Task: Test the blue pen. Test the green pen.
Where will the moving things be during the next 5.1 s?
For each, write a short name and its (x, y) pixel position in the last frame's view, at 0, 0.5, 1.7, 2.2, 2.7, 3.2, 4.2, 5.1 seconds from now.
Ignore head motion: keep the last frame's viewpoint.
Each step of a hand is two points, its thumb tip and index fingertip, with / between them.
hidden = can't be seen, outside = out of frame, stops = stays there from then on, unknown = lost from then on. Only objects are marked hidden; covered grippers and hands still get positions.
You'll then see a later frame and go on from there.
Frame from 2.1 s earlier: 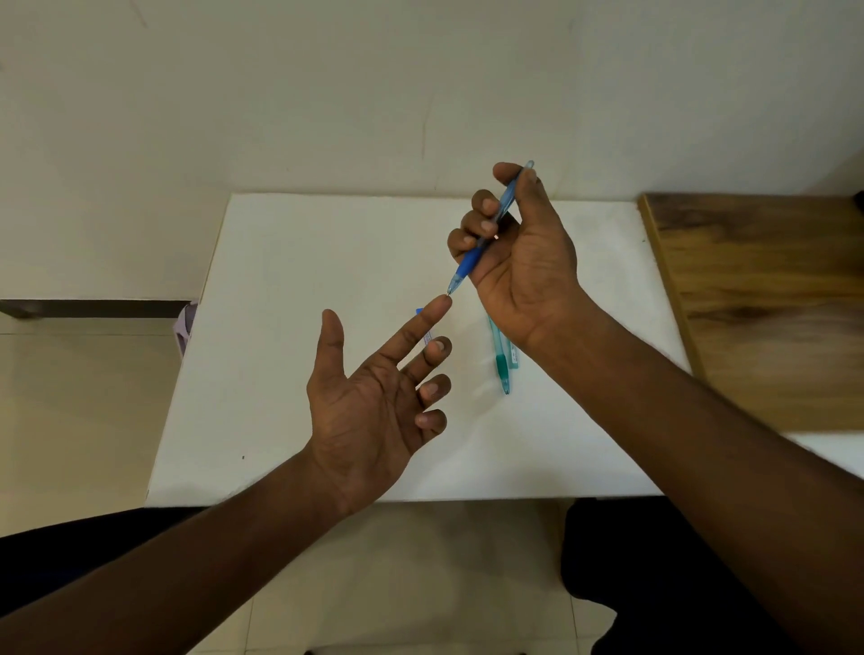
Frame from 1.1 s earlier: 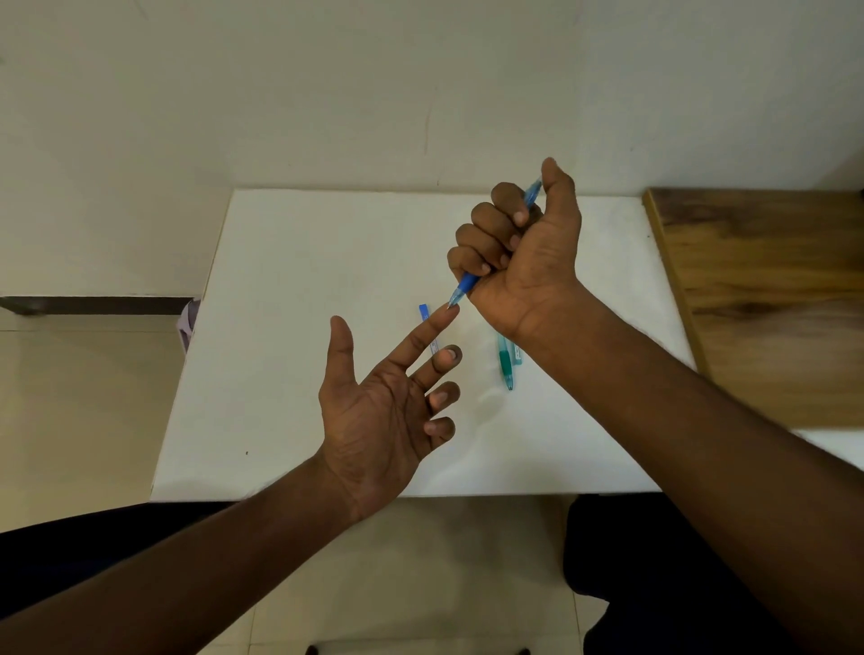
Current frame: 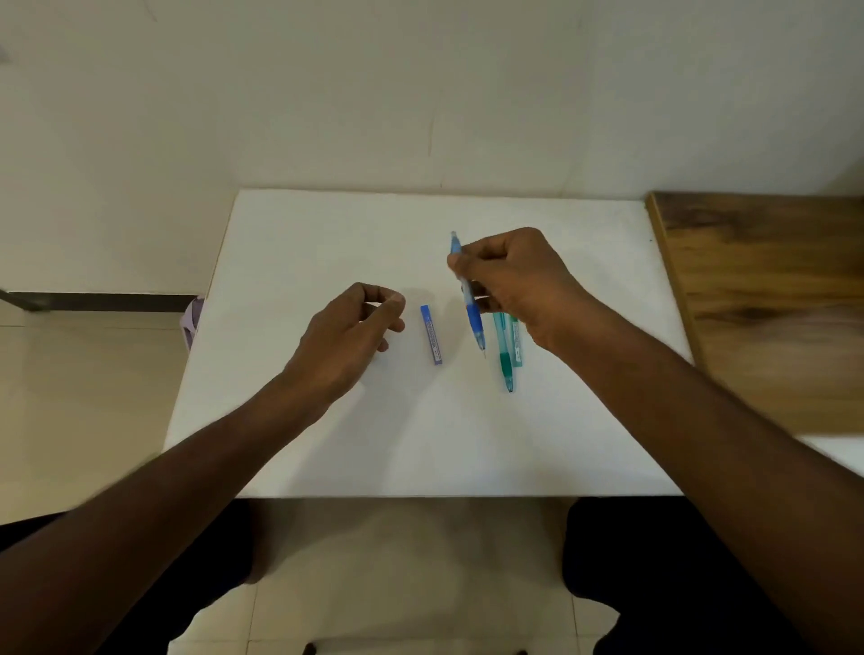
blue pen: (468, 292) (459, 345) stops
green pen: (502, 340) (502, 340) (497, 333) (510, 241) (503, 264) (506, 263) (506, 261) (514, 254)
left hand: (395, 291)/(399, 301) (424, 336)/(416, 327) (436, 344)/(428, 335) (429, 308)/(466, 331) (417, 299)/(468, 331) (413, 296)/(466, 332) (417, 293)/(471, 336) (401, 288)/(470, 327)
right hand: (449, 256)/(454, 267) (438, 318)/(467, 319) (469, 306)/(498, 309) (514, 194)/(508, 220) (510, 192)/(516, 245) (511, 191)/(523, 244) (508, 173)/(514, 246) (533, 183)/(540, 237)

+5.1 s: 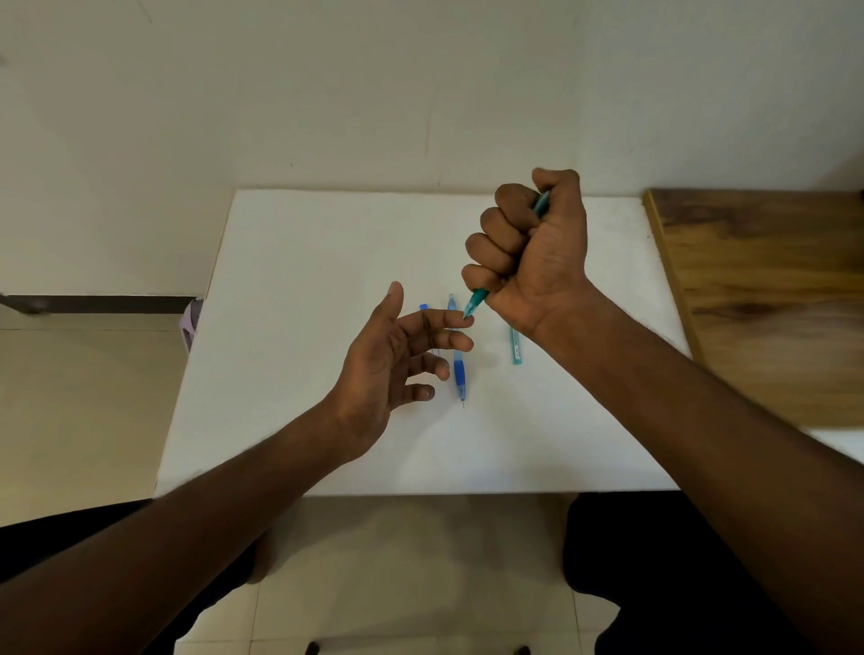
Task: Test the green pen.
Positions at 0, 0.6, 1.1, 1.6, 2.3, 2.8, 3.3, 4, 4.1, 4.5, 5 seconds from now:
green pen: (509, 251) (513, 246) (511, 241) (500, 235) (505, 234) (511, 235) (513, 233) (515, 232) (518, 231) stops
left hand: (399, 286)/(468, 325) (387, 287)/(464, 320) (379, 300)/(467, 312) (369, 299)/(458, 307) (371, 298)/(462, 306) (373, 299)/(465, 306) (371, 297)/(465, 306) (363, 301)/(440, 314) (364, 302)/(441, 314) (368, 302)/(452, 317) (363, 294)/(463, 299)
right hand: (529, 180)/(537, 234) (538, 171)/(541, 231) (537, 166)/(540, 225) (520, 160)/(532, 218) (533, 153)/(534, 219) (542, 161)/(541, 219) (546, 157)/(540, 216) (546, 165)/(549, 213) (551, 163)/(554, 215) (572, 158)/(552, 218) (564, 169)/(550, 216)

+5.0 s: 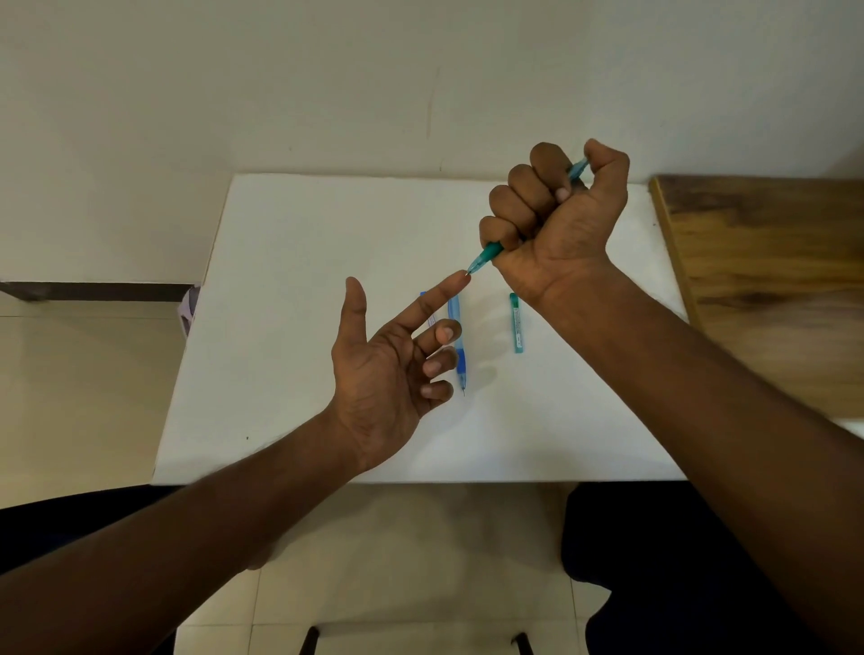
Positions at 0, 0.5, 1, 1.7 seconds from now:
green pen: (528, 216) (522, 208) (491, 302) (490, 330)
left hand: (364, 279)/(466, 286) (375, 274)/(464, 284) (412, 302)/(398, 289) (416, 329)/(406, 319)
right hand: (571, 150)/(557, 199) (570, 145)/(532, 177) (463, 268)/(471, 281) (456, 289)/(487, 284)

